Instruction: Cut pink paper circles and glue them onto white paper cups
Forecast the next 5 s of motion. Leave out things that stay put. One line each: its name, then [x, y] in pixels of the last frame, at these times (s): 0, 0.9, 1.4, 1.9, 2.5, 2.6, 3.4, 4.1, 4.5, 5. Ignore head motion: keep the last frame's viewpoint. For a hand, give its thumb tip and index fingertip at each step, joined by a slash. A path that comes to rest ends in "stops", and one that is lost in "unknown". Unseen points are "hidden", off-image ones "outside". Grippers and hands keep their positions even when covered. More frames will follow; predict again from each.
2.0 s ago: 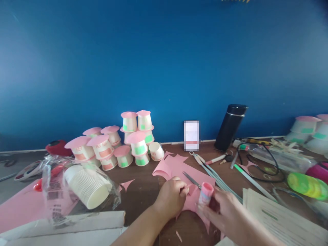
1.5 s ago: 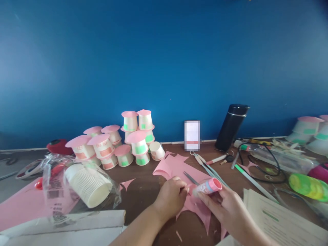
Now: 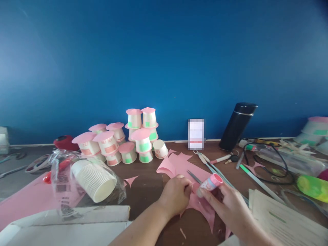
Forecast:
pink glue stick: [210, 184] [201, 183] [207, 189] [207, 196] [214, 194] [213, 195] [215, 195] [213, 195] [211, 199] [216, 198]
right hand: [203, 188]/[206, 193] [200, 188]/[202, 190] [202, 191]/[206, 196] [203, 197]/[209, 205] [207, 197]/[213, 205] [207, 198]/[213, 205] [209, 197]/[215, 206] [208, 194]/[210, 205] [206, 202]/[206, 206] [210, 198]/[216, 207]

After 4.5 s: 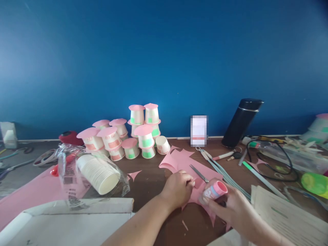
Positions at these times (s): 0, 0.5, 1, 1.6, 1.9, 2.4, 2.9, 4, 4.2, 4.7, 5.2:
pink glue stick: [215, 192] [220, 191] [247, 172] [264, 178] stops
pink paper circle: [198, 192] [199, 192] [199, 192] [203, 187] [208, 185] [208, 174] stops
left hand: [193, 181]/[192, 190] [192, 180]/[192, 189] [193, 181]/[195, 187] [197, 179]/[199, 186] [202, 189]/[205, 186] [193, 171]/[191, 169] [199, 176]/[197, 184] [201, 176]/[197, 184] [201, 177]/[198, 185] [201, 177]/[199, 187] [208, 184]/[202, 189]
right hand: [208, 196]/[208, 200] [213, 193]/[218, 201] [235, 166]/[243, 173] [219, 174]/[225, 194] [213, 179]/[219, 198] [214, 180]/[222, 194] [215, 180]/[214, 190] [210, 181]/[220, 195] [210, 182]/[219, 195] stops

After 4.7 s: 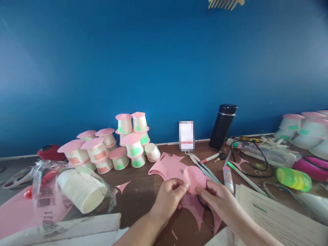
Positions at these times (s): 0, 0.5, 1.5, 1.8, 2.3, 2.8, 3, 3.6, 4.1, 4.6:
pink paper circle: [194, 180] [195, 178] [199, 183] [197, 184] [199, 183] [196, 184] [197, 184] [193, 180] [192, 175] [199, 184]
left hand: [188, 182]/[187, 192] [194, 188]/[190, 194] [196, 191]/[192, 198] [194, 189]/[190, 195] [196, 192]/[195, 194] [195, 191]/[193, 195] [195, 191]/[193, 196] [192, 188]/[189, 194] [192, 186]/[190, 193] [197, 194]/[195, 197]
right hand: [197, 186]/[206, 198] [198, 187]/[204, 198] [194, 185]/[194, 191] [198, 179]/[197, 189] [194, 185]/[196, 192] [195, 184]/[192, 189] [194, 186]/[191, 188] [193, 187]/[193, 185] [195, 185]/[192, 180] [196, 185]/[195, 187]

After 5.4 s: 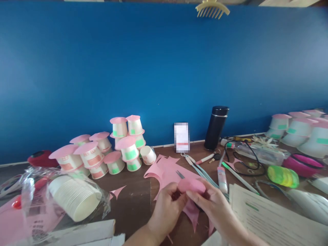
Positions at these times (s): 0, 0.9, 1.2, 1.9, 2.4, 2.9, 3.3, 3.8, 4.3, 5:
pink glue stick: [222, 180] [222, 180] [222, 180] [222, 180] [222, 180] [222, 180] [221, 177] [220, 174] [218, 167] [205, 176]
pink paper circle: [191, 186] [186, 180] [192, 184] [193, 181] [179, 211] [172, 235] stops
white paper cup: [148, 155] [148, 155] [148, 155] [148, 155] [153, 157] [152, 157] [161, 153] [184, 204] [178, 198] [183, 193]
left hand: [189, 191]/[188, 195] [173, 188]/[178, 186] [180, 195]/[185, 191] [157, 161]/[163, 158] [147, 158]/[154, 153] [146, 157]/[151, 152] [151, 154]/[159, 150] [177, 201]/[184, 180] [180, 210]/[167, 170] [187, 205]/[181, 185]
right hand: [189, 190]/[187, 187] [184, 198]/[183, 193] [190, 187]/[194, 199] [189, 189]/[187, 189] [188, 228]/[189, 226] [188, 241]/[186, 240] [212, 171]/[212, 171] [214, 173]/[221, 172] [216, 164]/[214, 163] [202, 177]/[200, 177]

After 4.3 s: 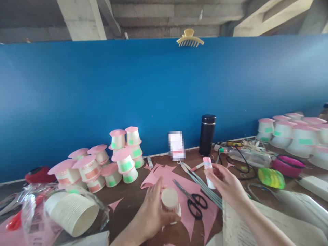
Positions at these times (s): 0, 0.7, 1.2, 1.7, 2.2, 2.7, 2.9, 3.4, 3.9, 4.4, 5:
pink glue stick: [209, 172] [195, 182] [194, 184] [194, 184] [194, 188] [193, 190] [194, 190] [195, 190] [193, 183] [196, 182] [193, 184]
white paper cup: [171, 204] [175, 200] [174, 200] stops
left hand: [175, 218]/[163, 179] [182, 212]/[176, 193] [183, 212]/[176, 192] [183, 212]/[176, 192] [181, 212]/[176, 192] [183, 211]/[177, 193] [183, 211]/[178, 194] [182, 211]/[177, 193] [181, 212]/[177, 188] [181, 211]/[177, 188] [183, 215]/[173, 187]
right hand: [206, 170]/[206, 169] [194, 183]/[192, 184] [191, 187]/[191, 190] [190, 187]/[192, 191] [192, 192]/[191, 184] [189, 197]/[188, 193] [189, 196]/[189, 193] [191, 192]/[192, 192] [191, 186]/[189, 181] [194, 183]/[194, 182] [191, 185]/[190, 181]

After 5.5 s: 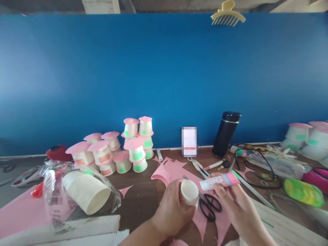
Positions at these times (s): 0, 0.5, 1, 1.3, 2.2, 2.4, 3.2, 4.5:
pink glue stick: [219, 181] [214, 185] [214, 184] [218, 182] [214, 186] [219, 182] [214, 185] [213, 184]
left hand: [189, 206]/[187, 186] [195, 212]/[187, 187] [192, 204]/[186, 189] [188, 207]/[188, 183] [192, 207]/[187, 188] [191, 205]/[187, 184] [192, 207]/[188, 187] [196, 211]/[189, 188]
right hand: [214, 184]/[212, 178] [209, 188]/[206, 182] [209, 185]/[208, 184] [213, 184]/[211, 178] [208, 186]/[209, 185] [213, 184]/[211, 180] [210, 188]/[207, 177] [210, 188]/[208, 183]

